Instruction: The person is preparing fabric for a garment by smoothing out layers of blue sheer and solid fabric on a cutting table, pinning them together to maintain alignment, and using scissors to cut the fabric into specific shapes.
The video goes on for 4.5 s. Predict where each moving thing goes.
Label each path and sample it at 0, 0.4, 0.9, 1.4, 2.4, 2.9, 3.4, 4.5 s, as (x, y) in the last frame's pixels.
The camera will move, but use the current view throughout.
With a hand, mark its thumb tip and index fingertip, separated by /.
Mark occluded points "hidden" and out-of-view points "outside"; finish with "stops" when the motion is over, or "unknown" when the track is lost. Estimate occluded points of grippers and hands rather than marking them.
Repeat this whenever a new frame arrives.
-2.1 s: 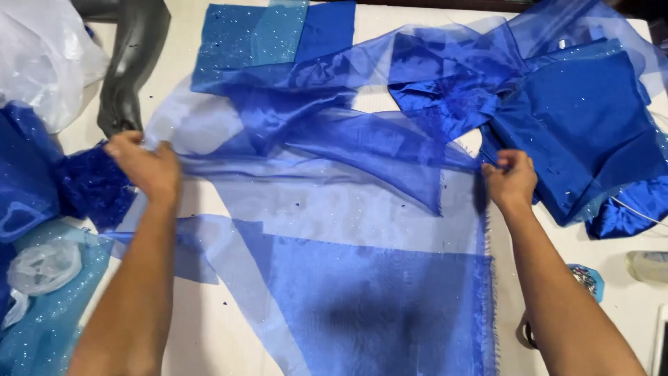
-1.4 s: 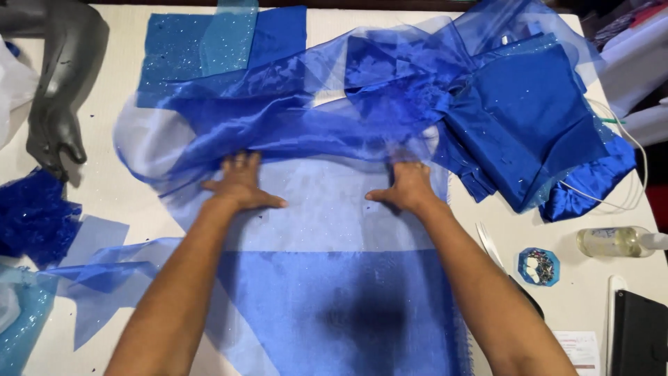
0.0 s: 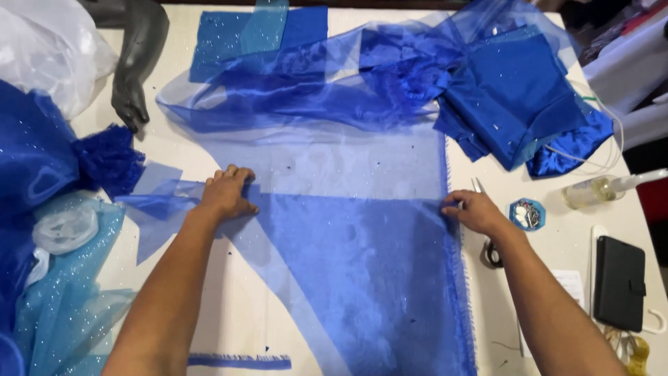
sheer blue organza fabric: (339, 193) (343, 201) (342, 175) (346, 165) (333, 169) (342, 173) (340, 171) (347, 177)
left hand: (256, 211)/(252, 178) (256, 206)/(249, 199) (242, 167)/(242, 165) (239, 159)/(240, 149) (216, 201)/(203, 150) (441, 259)/(440, 221) (441, 213)/(452, 184) (450, 200)/(448, 197)
right hand: (444, 210)/(445, 203) (445, 207)/(445, 201) (436, 184)/(436, 186) (439, 174)/(441, 177) (462, 203)/(472, 192) outside outside outside

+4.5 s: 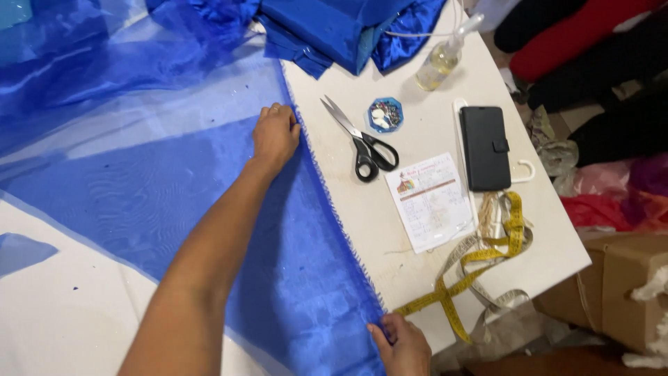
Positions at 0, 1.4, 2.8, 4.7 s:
left hand: (295, 126)/(290, 124) (320, 181)/(294, 124) (324, 179)/(295, 124) (294, 155)/(263, 123)
right hand: (370, 325)/(382, 324) (369, 339)/(384, 325) (394, 373)/outside (391, 295)/(395, 274)

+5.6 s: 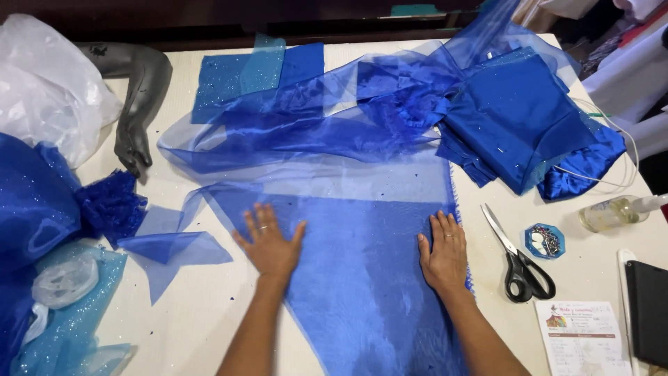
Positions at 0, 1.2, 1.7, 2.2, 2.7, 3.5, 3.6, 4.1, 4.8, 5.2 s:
left hand: (305, 224)/(267, 207) (237, 222)/(220, 229) (234, 231)/(231, 237) (230, 234)/(227, 240) (224, 232)/(214, 231) (307, 241)/(275, 214) (307, 242)/(275, 215) (308, 242)/(277, 215) outside outside
right hand: (420, 236)/(432, 218) (419, 237)/(433, 217) (419, 236)/(432, 219) (419, 234)/(431, 217) (416, 234)/(432, 215) (416, 234)/(432, 217) (416, 234)/(432, 217) (464, 217)/(468, 202) outside outside

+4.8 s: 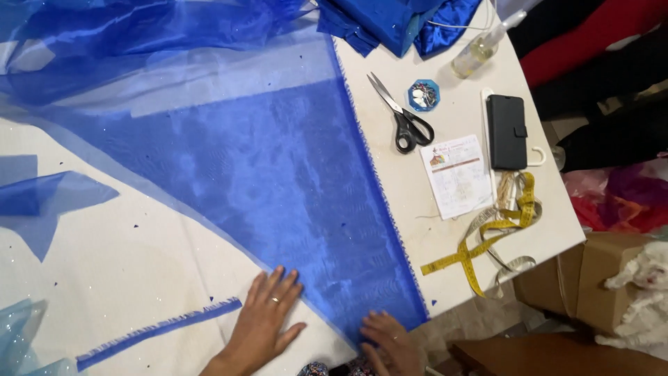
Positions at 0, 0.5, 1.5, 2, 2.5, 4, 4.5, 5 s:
sheer blue organza fabric: (230, 110) (227, 103) (233, 101) (240, 104) (246, 108) (244, 114) (240, 112) (240, 109)
left hand: (306, 322)/(302, 281) (319, 348)/(307, 309) (361, 359)/(332, 324) (324, 330)/(315, 318) (191, 246)/(173, 240) (133, 179)/(132, 188) (128, 177)/(130, 190) (136, 167)/(112, 171)
right hand: (365, 344)/(363, 328) (420, 338)/(420, 330) (408, 316)/(404, 303) unknown

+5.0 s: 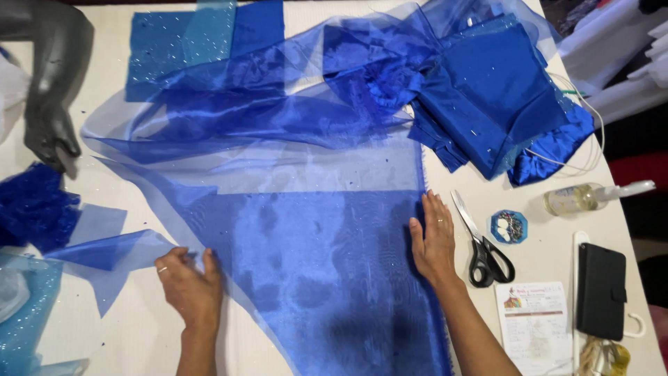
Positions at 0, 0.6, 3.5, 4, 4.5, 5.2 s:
glittery teal and blue fabric panel: (207, 46) (207, 46) (198, 46) outside outside (206, 239)
left hand: (209, 251)/(187, 252) (308, 276)/(280, 237) (126, 59)/(140, 37) outside outside unknown
right hand: (413, 221)/(424, 196) (382, 252)/(401, 220) unknown

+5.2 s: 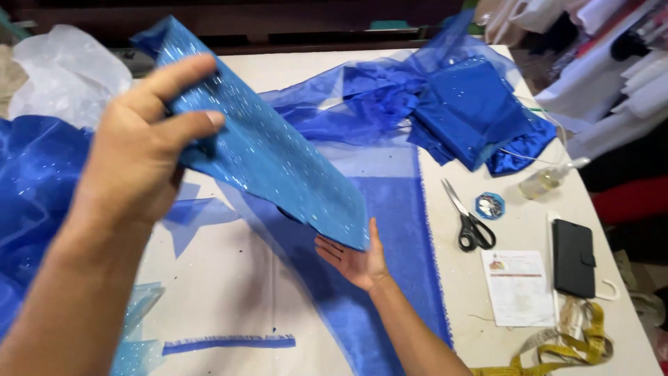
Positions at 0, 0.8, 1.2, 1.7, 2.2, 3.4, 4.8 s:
glittery teal and blue fabric panel: (266, 151) (356, 209) (354, 225) (354, 227) (356, 228) (356, 228) (368, 228)
left hand: (222, 119)/(212, 61) (298, 216)/(296, 189) (299, 243)/(295, 235) (298, 249)/(298, 240) (298, 252)/(299, 240) (283, 258)/(298, 243) (282, 199)/(288, 198)
right hand: (374, 219)/(329, 225) (424, 217)/(438, 189) (409, 229)/(421, 211) (407, 246)/(407, 240) (407, 252)/(407, 243) (429, 263)/(414, 249) (463, 198)/(461, 198)

